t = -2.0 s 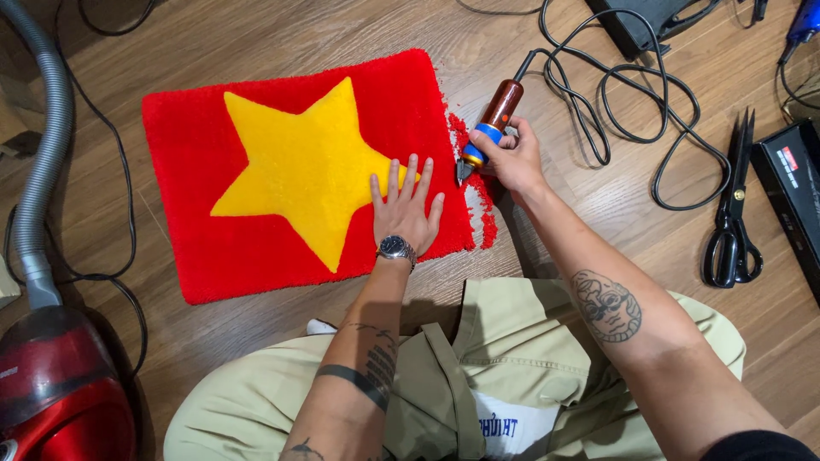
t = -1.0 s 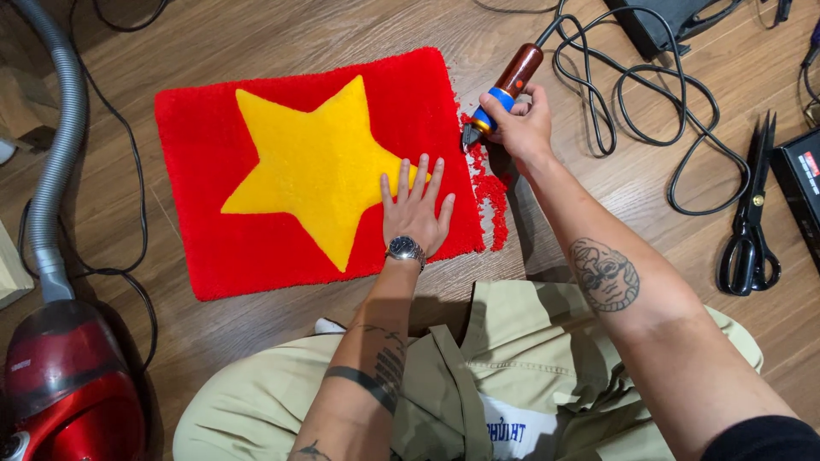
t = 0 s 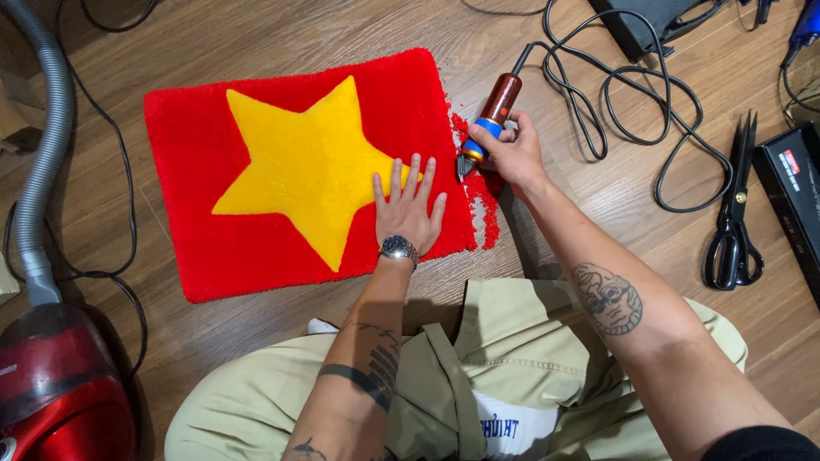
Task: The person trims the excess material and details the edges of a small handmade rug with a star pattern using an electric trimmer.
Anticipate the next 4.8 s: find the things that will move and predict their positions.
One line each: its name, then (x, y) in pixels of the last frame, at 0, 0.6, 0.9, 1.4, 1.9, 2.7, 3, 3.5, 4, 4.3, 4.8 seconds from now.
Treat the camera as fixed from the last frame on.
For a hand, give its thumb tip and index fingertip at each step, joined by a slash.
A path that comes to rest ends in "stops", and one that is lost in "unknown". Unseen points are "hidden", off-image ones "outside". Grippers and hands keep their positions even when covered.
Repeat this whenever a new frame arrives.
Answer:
red and blue electric trimmer: (489, 123) (496, 86) (482, 76) (480, 89) (488, 113) (494, 124) (497, 131) (502, 133) (499, 144) stops
right hand: (474, 129)/(498, 115) (480, 87)/(504, 81) (467, 80)/(492, 71) (464, 89)/(487, 80) (474, 115)/(494, 104) (481, 125)/(502, 115) (483, 134)/(502, 124) (487, 136)/(508, 125) (487, 145)/(507, 134) (488, 151)/(507, 139) (490, 152)/(509, 140)

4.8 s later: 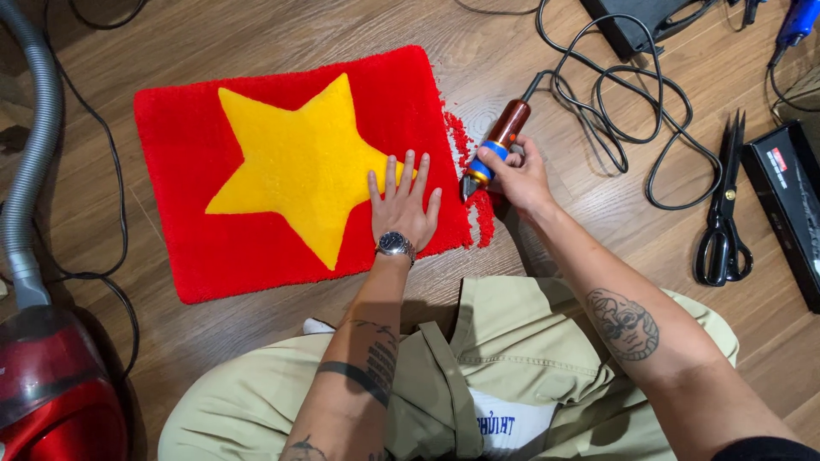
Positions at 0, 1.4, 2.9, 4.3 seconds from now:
red and blue electric trimmer: (496, 147) (497, 124) (494, 130) (496, 148)
right hand: (483, 150)/(502, 139) (484, 126)/(505, 117) (480, 132)/(501, 124) (483, 150)/(503, 140)

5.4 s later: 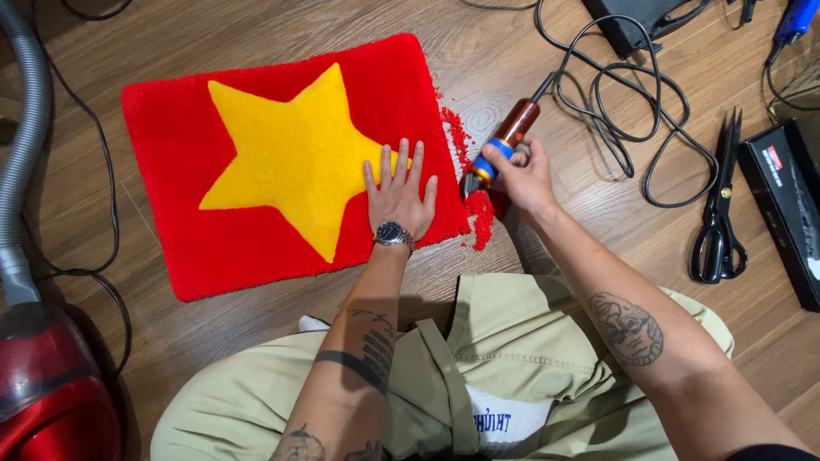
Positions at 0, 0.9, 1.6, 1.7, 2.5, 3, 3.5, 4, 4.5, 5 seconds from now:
red and blue electric trimmer: (501, 146) (497, 157) (492, 120) (492, 120) (489, 133) (490, 147) (491, 136) (494, 150) (500, 148) (498, 157)
right hand: (487, 149)/(506, 138) (484, 161)/(504, 149) (477, 121)/(500, 114) (476, 121)/(497, 115) (475, 136)/(496, 126) (477, 149)/(498, 138) (478, 138)/(498, 128) (481, 153)/(501, 141) (485, 152)/(506, 142) (486, 160)/(507, 149)

